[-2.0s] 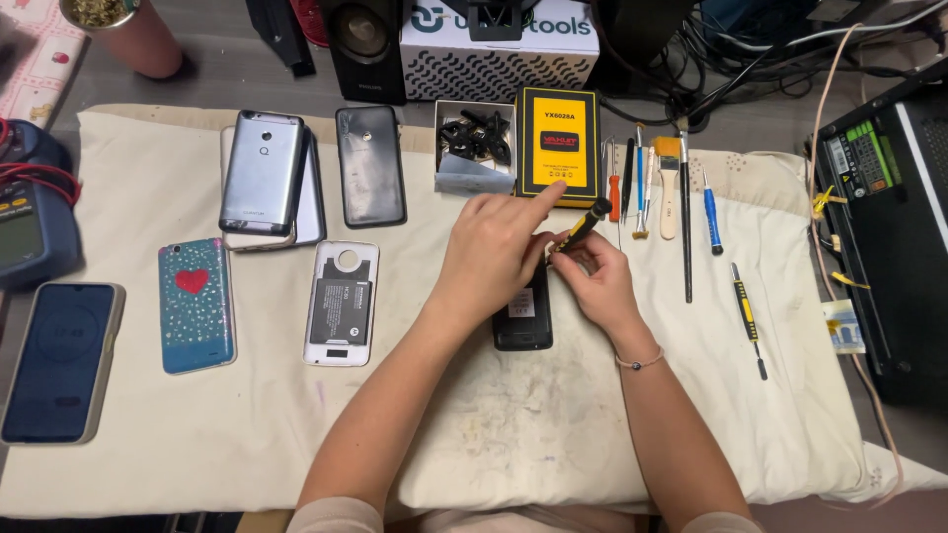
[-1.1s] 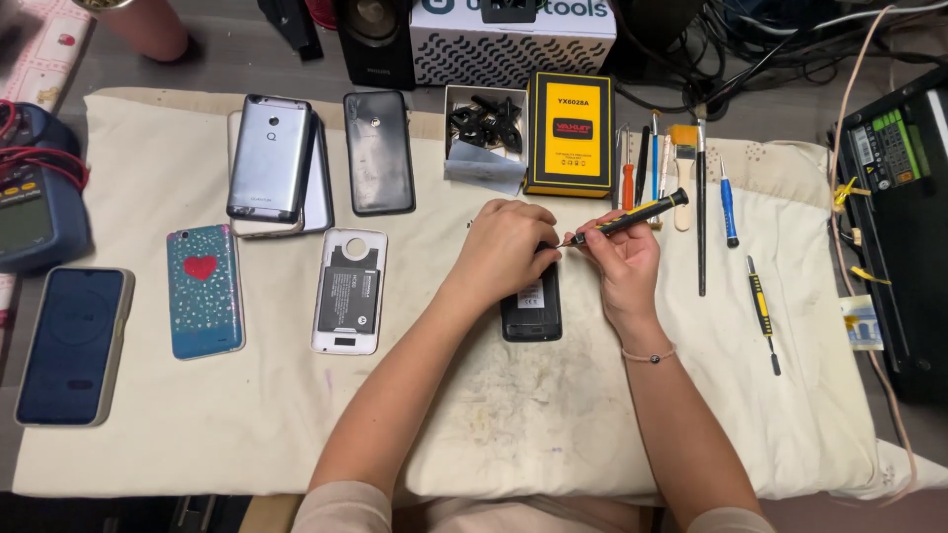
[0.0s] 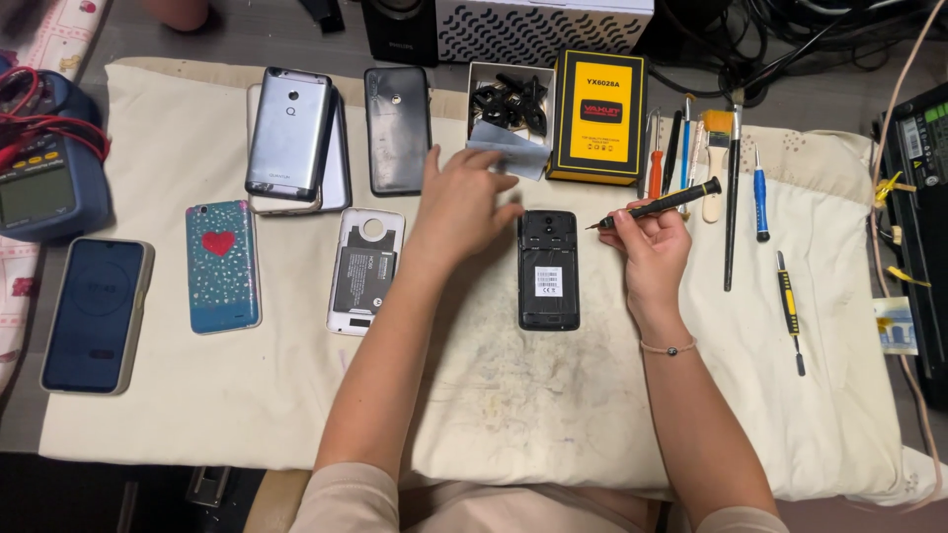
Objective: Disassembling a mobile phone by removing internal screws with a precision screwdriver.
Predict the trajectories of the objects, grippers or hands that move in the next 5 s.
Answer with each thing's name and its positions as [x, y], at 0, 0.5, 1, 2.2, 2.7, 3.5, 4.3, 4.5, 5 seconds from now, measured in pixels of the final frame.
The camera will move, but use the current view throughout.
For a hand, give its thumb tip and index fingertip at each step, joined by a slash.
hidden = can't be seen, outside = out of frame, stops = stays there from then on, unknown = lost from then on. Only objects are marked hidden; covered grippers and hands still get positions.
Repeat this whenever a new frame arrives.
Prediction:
black and yellow precision screwdriver: [658, 204] [677, 213] [682, 213] [670, 203] [672, 229] [644, 255] [614, 268] [627, 268] [635, 261]
black phone with open back and white label: [548, 269] [548, 269] [570, 277] [564, 258] [557, 223] stops
left hand: [520, 214]/[517, 186] [553, 271]/[547, 227] [538, 252]/[590, 181] [535, 225]/[533, 181] [541, 303]/[537, 254] [531, 300]/[532, 245] [552, 297]/[559, 221] [642, 285]/[650, 261] [642, 276]/[642, 269]
right hand: [620, 211]/[633, 206] [638, 206]/[646, 206] [608, 237]/[647, 241] [606, 220]/[636, 225] [663, 228]/[629, 235] [620, 254]/[606, 271] [577, 271]/[585, 276] [592, 278]/[599, 284] [600, 264]/[609, 268]

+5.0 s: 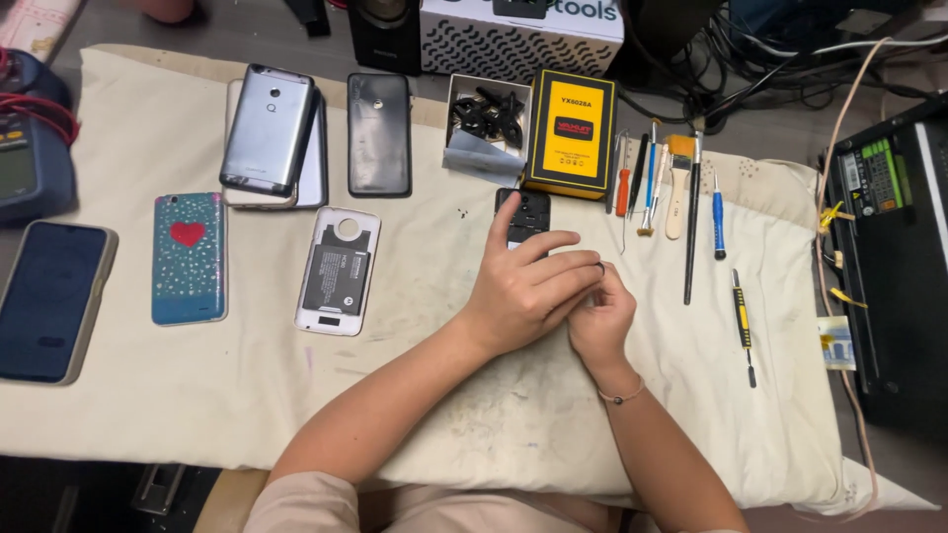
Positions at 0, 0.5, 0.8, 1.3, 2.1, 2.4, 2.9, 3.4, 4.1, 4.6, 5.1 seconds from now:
right hand: [567, 273]/[576, 276] [568, 278]/[575, 275] [582, 275]/[559, 266] [585, 274]/[557, 274] [551, 288]/[563, 269] [572, 286]/[562, 288] [554, 292]/[571, 275] [557, 288]/[564, 280] [547, 290]/[550, 273] [554, 288]/[564, 278] [554, 295]/[558, 281]

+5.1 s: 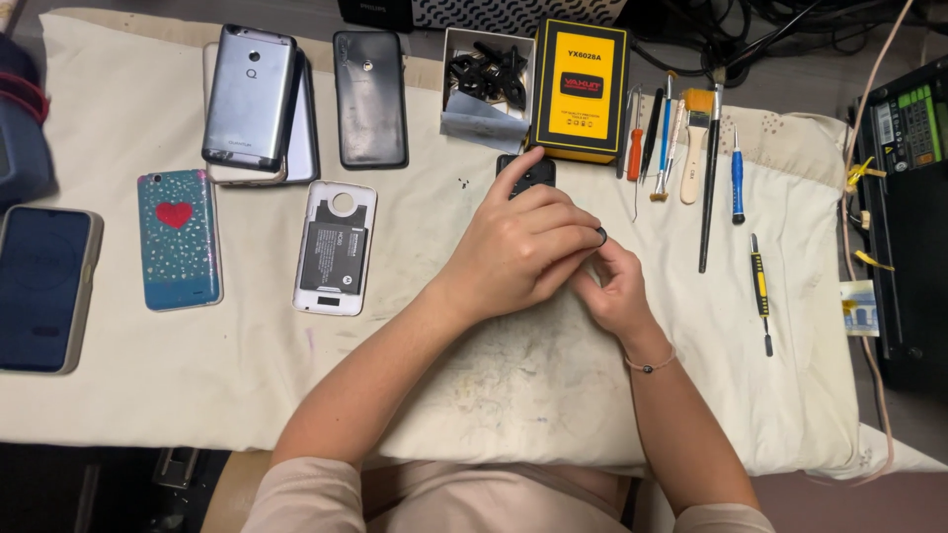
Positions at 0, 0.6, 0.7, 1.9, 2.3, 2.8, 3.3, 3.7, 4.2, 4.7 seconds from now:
black and yellow precision screwdriver: [600, 235] hidden hidden [606, 231] [617, 223] [612, 226] [617, 222] [628, 221] [632, 221] [613, 230]
left hand: [596, 241]/[599, 241] [593, 247]/[594, 246] [596, 246]/[595, 244] [588, 228]/[615, 194] [515, 210]/[528, 200] [516, 272]/[530, 257] [517, 275]/[530, 260] [552, 261]/[555, 250] [461, 190]/[462, 185] [444, 179]/[476, 181]
right hand: [561, 266]/[565, 252] [567, 268]/[573, 260] [560, 264]/[569, 253] [576, 263]/[579, 249] [594, 241]/[599, 222] [592, 242]/[595, 226] [597, 238]/[603, 223] [605, 235]/[612, 221] [607, 232]/[617, 217] [584, 244]/[604, 229]

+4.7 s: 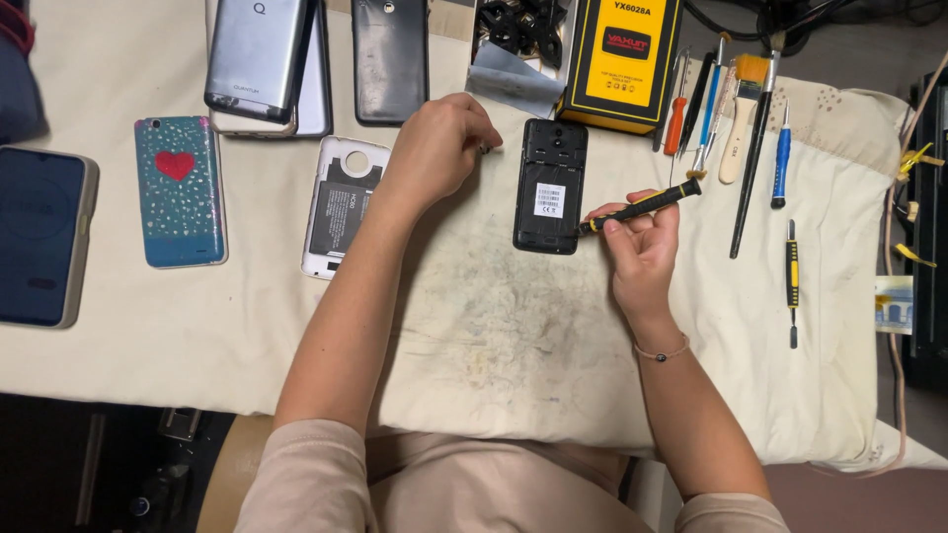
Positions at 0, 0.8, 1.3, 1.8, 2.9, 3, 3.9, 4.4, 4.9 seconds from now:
black and yellow precision screwdriver: [643, 206] [635, 214] [633, 226] [633, 217] hidden hidden [615, 217] [618, 210] [615, 210]
left hand: [464, 142]/[499, 146] [554, 169]/[574, 163] [614, 237]/[640, 232] [624, 223]/[641, 221] [602, 226]/[604, 229] [600, 229]/[602, 232] [604, 237]/[599, 234] [607, 221]/[610, 223] [612, 224]/[612, 224]
right hand: [611, 220]/[633, 204] [602, 228]/[623, 208] [584, 244]/[599, 223] [584, 240]/[607, 222] [592, 232]/[593, 242] [590, 225]/[586, 232] [572, 236]/[584, 227] [591, 226]/[582, 220] [559, 241]/[576, 224]

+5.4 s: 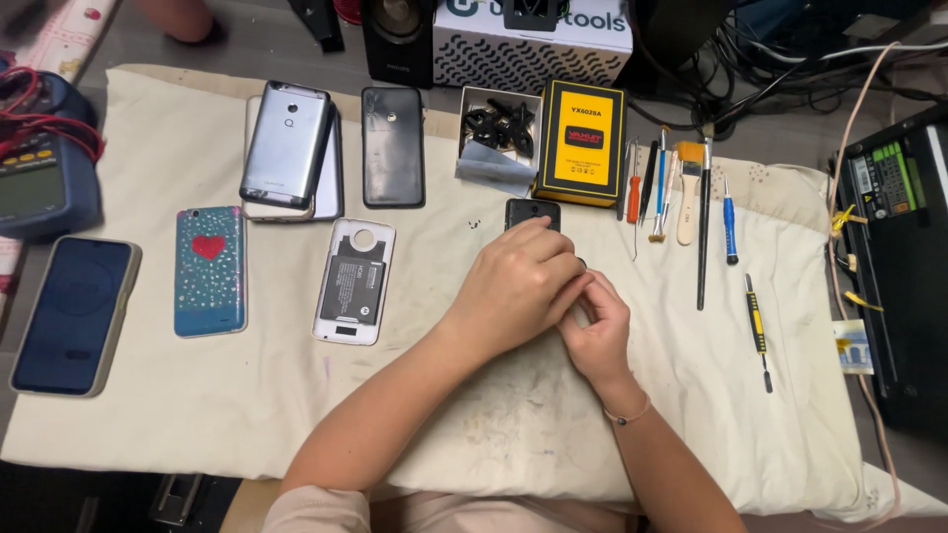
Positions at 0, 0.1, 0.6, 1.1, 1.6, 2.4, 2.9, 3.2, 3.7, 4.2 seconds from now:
black and yellow precision screwdriver: [579, 265] [576, 258] [589, 267] [601, 288] [589, 279] [594, 275] [595, 284] [590, 276] [581, 270] [585, 284]
left hand: [582, 276]/[575, 271] [577, 272]/[574, 266] [583, 285]/[588, 280] [600, 301]/[602, 301] [583, 290]/[583, 290] [581, 285]/[589, 281] [585, 288]/[592, 289] [578, 281]/[582, 280] [571, 279]/[575, 277] [576, 297]/[580, 293]
right hand: [550, 296]/[555, 288] [550, 290]/[566, 276] [571, 286]/[567, 280] [603, 280]/[563, 294] [541, 290]/[564, 294] [558, 299]/[544, 301] [544, 295]/[551, 284] [545, 292]/[555, 285] [541, 301]/[547, 284] [555, 303]/[553, 301]

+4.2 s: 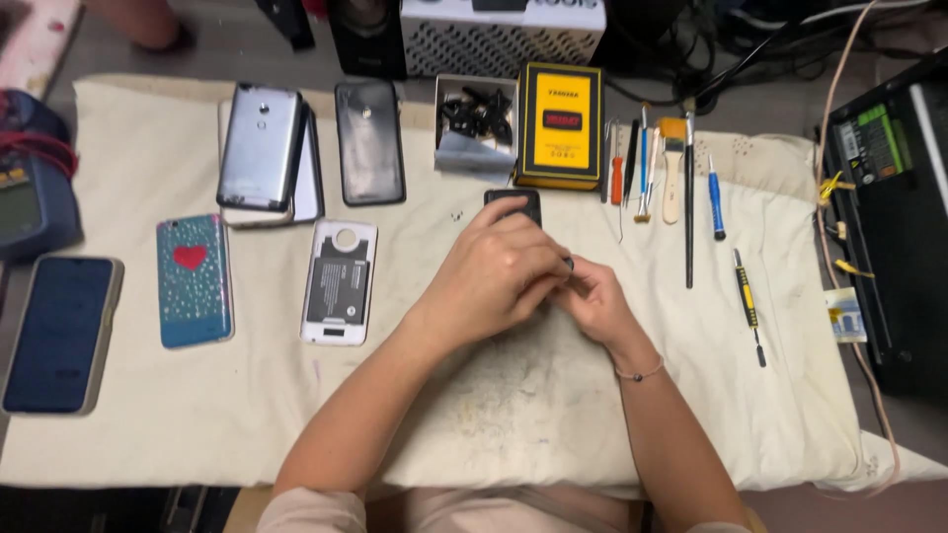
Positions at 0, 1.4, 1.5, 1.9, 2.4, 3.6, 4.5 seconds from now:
black and yellow precision screwdriver: [567, 265] [556, 258] [548, 262] [553, 259] [576, 243] [569, 251] [561, 266]
left hand: [558, 278]/[561, 274] [556, 269]/[557, 265] [565, 281]/[555, 264] [557, 269]/[565, 246] [498, 304]/[497, 258] [570, 283]/[577, 254] [552, 280]/[555, 278]
right hand: [540, 286]/[538, 284] [525, 281]/[534, 267] [529, 278]/[532, 268] [538, 276]/[538, 269] [558, 268]/[579, 221] [548, 285]/[557, 268] [548, 266]/[536, 279]

